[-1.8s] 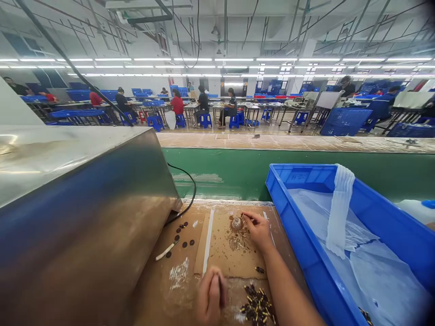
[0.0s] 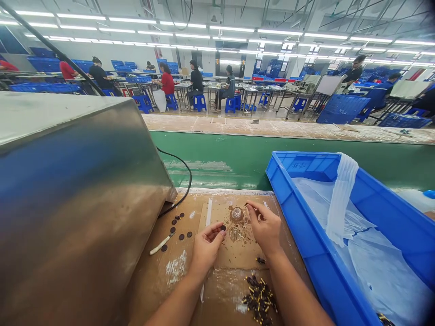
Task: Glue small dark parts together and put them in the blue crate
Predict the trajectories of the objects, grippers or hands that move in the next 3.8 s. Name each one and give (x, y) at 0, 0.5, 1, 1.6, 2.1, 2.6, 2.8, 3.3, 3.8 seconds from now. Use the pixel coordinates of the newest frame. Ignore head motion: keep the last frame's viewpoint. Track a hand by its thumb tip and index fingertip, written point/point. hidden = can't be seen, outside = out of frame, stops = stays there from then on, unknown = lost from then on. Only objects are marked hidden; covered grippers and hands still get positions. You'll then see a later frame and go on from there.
small dark part with gold tip: (247, 206) (233, 232) (236, 232) (231, 232) (231, 229) (225, 232) (224, 231) (225, 232) (228, 231)
left hand: (226, 231)/(223, 224) (224, 233)/(220, 221) (224, 238)/(231, 232) (220, 230)/(218, 227) (226, 233)/(223, 227) (219, 230)/(217, 227) (219, 229)/(217, 226) (221, 231)/(220, 228) (222, 231)/(223, 224)
right hand: (249, 209)/(246, 204) (236, 232)/(232, 230) (241, 229)/(238, 228) (234, 233)/(232, 231) (233, 233)/(229, 227) (229, 238)/(226, 231) (229, 238)/(225, 232) (229, 238)/(225, 231) (233, 236)/(228, 230)

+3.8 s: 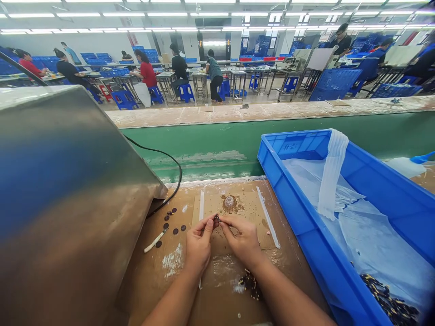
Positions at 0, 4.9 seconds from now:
left hand: (213, 221)/(215, 215) (200, 317)/(207, 313)
right hand: (223, 225)/(217, 220) (233, 198)/(227, 195)

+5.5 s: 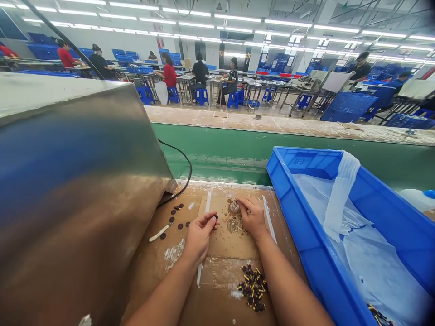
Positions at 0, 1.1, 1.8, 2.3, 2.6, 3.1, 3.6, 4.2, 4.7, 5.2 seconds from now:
dark round disc: (216, 216) (225, 223) (221, 220) (222, 221) (224, 222) stops
small dark part with gold tip: (237, 201) (230, 225) (227, 223) (225, 224) (227, 225) (228, 225) stops
left hand: (218, 220)/(216, 214) (226, 223)/(224, 219) (221, 221)/(219, 218) (222, 223)/(220, 220) (224, 224)/(222, 220) (224, 226)/(223, 221) (226, 228)/(226, 222) (224, 227)/(226, 222) (223, 228)/(226, 224) (225, 229)/(228, 220)
right hand: (241, 203)/(235, 198) (233, 223)/(228, 220) (231, 229)/(227, 221) (229, 230)/(226, 222) (230, 231)/(226, 224) (233, 230)/(227, 224) (233, 229)/(228, 222) (232, 230)/(229, 226) (232, 232)/(228, 228) (237, 231)/(233, 225)

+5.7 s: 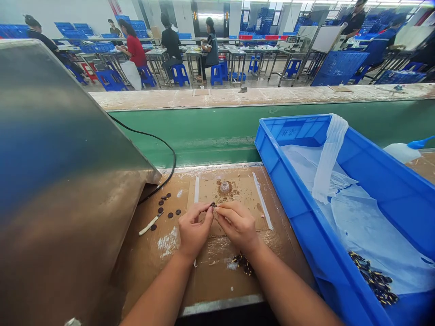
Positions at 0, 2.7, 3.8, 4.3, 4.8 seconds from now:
small dark part with gold tip: hidden hidden hidden (237, 240) (235, 183)
right hand: (221, 216)/(214, 211) (357, 325)/outside (238, 245)/(238, 245) (241, 242)/(241, 245) (234, 185)/(235, 179)

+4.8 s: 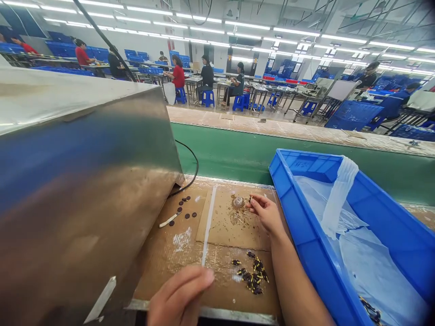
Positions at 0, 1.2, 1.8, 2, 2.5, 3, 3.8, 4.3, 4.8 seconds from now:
small dark part with gold tip: (250, 198) (243, 194) (236, 213) (233, 213) (235, 214) (237, 212) (229, 213) stops
left hand: (203, 285)/(209, 277) (228, 210)/(225, 207) (228, 211)/(225, 209) (230, 213)/(228, 210) (229, 214)/(227, 212) (225, 210)/(224, 209) (224, 211)/(222, 209) (226, 214)/(224, 212) (227, 217)/(226, 211)
right hand: (250, 200)/(250, 195) (246, 197)/(243, 193) (238, 212)/(237, 210) (235, 212)/(234, 212) (237, 213)/(235, 213) (239, 212)/(238, 209) (232, 217)/(229, 212) stops

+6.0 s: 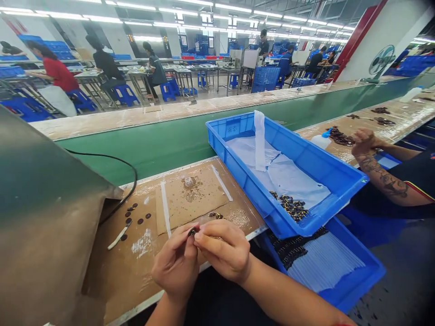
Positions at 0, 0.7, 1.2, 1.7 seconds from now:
dark round disc: (192, 233) (230, 248) (232, 242) (304, 252)
small dark part with gold tip: (194, 235) (235, 250) (234, 250) (304, 255)
left hand: (193, 236)/(193, 233) (223, 249)/(230, 242) (226, 246)/(232, 241) (219, 251)/(222, 246)
right hand: (203, 249)/(197, 238) (242, 266)/(238, 260) (242, 254)/(239, 247) (303, 254)/(301, 253)

